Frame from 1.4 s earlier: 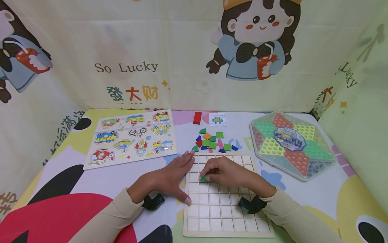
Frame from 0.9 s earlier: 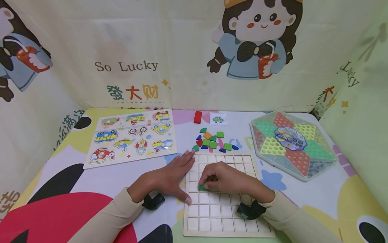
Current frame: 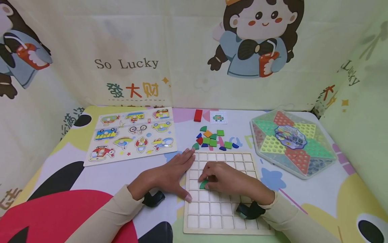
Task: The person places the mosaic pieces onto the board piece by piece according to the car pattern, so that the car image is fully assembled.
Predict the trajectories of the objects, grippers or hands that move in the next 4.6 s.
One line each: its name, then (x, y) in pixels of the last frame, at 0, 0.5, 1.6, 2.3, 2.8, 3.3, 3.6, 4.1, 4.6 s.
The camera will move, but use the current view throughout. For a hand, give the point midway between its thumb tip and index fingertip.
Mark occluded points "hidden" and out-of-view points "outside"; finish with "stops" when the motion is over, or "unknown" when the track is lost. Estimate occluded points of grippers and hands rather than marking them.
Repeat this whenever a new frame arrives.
right hand: (202, 188) (203, 186) (215, 158) (229, 142) (229, 141) (229, 143) (228, 145) (228, 146) (229, 141)

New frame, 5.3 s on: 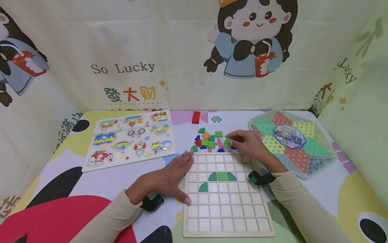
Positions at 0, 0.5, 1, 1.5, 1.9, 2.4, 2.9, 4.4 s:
light green square tile: (228, 142) (227, 143) (222, 149) (214, 160) (211, 168) (210, 179) (212, 187) (213, 187)
right hand: (228, 141) (227, 141) (222, 148) (214, 158) (210, 166) (209, 179) (210, 188) (208, 173)

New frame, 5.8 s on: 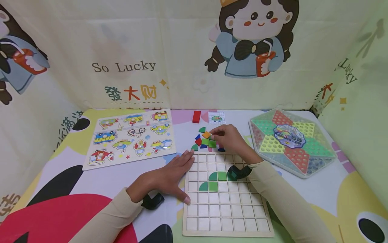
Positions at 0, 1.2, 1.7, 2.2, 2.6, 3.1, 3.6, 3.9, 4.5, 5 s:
orange square tile: (206, 135) (206, 135) (206, 135) (207, 134) (208, 132) (213, 131) (222, 130) (225, 134) (223, 144) (224, 158)
right hand: (211, 136) (204, 133) (204, 134) (205, 134) (205, 134) (213, 130) (222, 129) (225, 132) (224, 145) (223, 158)

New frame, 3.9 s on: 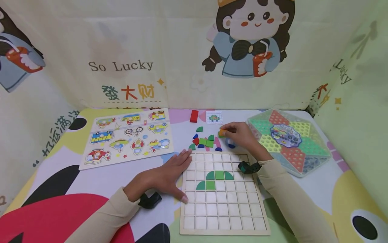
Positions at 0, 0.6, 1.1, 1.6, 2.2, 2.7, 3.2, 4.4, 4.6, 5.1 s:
orange square tile: (222, 133) (220, 143) (221, 157) (218, 173) (219, 185) stops
right hand: (222, 132) (221, 144) (221, 157) (216, 174) (216, 187) (216, 188) (218, 186) (217, 183) (218, 182) (218, 174)

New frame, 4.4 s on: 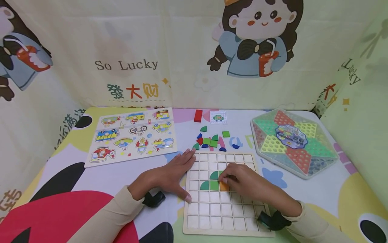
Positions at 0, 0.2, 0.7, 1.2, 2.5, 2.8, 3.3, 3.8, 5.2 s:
red quarter-circle tile: (200, 141) (200, 141) (200, 141) (200, 141) (200, 141) (200, 141) (200, 141) (201, 141) (209, 134)
right hand: (221, 183) (222, 182) (222, 174) (223, 161) (198, 141) (196, 141) (198, 139) (198, 142) (206, 136)

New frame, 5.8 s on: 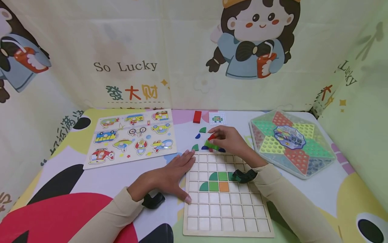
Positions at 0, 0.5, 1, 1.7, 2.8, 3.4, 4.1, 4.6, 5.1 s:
red quarter-circle tile: (212, 136) (217, 145) (220, 158) (229, 176) (233, 187) stops
right hand: (209, 138) (215, 145) (219, 159) (228, 178) (232, 188) (232, 190) (229, 179) (227, 165) (226, 152)

